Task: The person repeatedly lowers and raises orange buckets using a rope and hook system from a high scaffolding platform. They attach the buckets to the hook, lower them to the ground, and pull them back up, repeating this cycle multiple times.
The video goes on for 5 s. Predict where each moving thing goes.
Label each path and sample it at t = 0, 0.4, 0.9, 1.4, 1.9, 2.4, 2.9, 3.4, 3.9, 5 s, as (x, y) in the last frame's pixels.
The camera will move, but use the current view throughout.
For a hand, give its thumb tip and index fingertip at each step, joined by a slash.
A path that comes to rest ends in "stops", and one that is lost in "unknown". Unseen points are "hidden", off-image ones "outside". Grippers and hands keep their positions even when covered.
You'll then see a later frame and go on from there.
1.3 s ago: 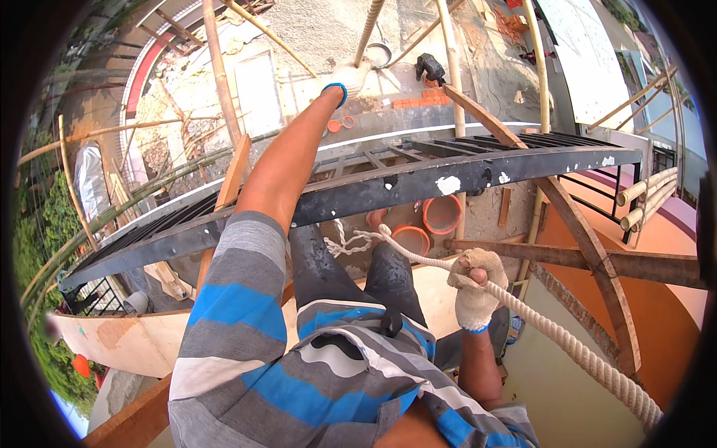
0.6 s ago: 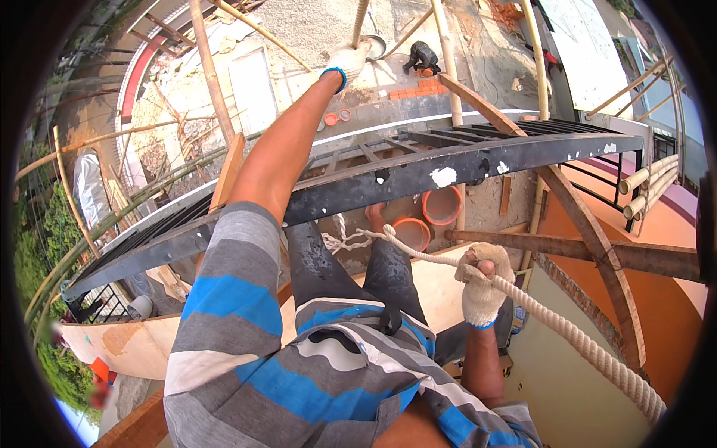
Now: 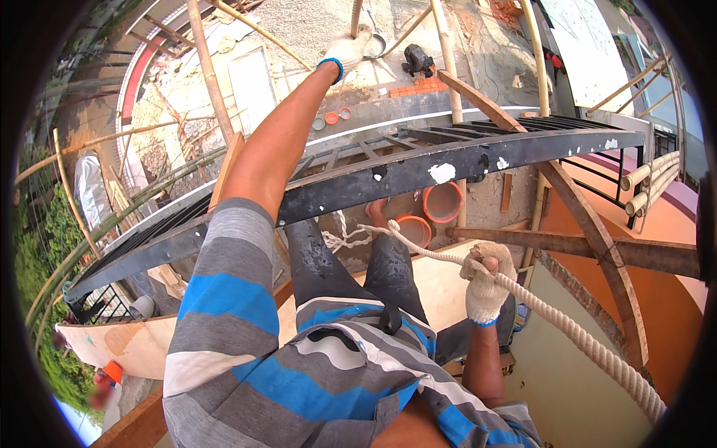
thick white rope: (513, 287) (515, 285) (556, 250) (490, 232) (473, 250) (502, 254) (515, 264) (471, 240) (444, 234) (423, 193)
left hand: (371, 35)/(366, 36) (395, 54)/(389, 56) (357, 87)/(350, 92) (393, 49)/(388, 46) (374, 60)/(364, 60) (285, 56)/(281, 63) (258, 64)/(257, 68) (272, 29)/(268, 31) unknown
right hand: (489, 259)/(474, 252) (494, 255)/(478, 249) (539, 220)/(521, 215) (451, 214)/(449, 212) (430, 221)/(428, 219) (467, 221)/(457, 218) (483, 228)/(466, 227) (439, 213)/(435, 211) (378, 214)/(383, 212) unknown

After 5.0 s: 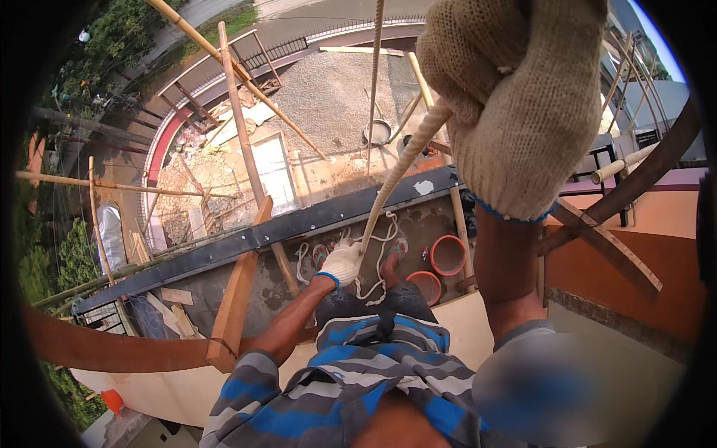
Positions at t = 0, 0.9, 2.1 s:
thick white rope: (394, 177) (380, 171) (401, 91)
right hand: (408, 77)/(401, 47) (424, 74)/(394, 60) (385, 150)/(384, 129)

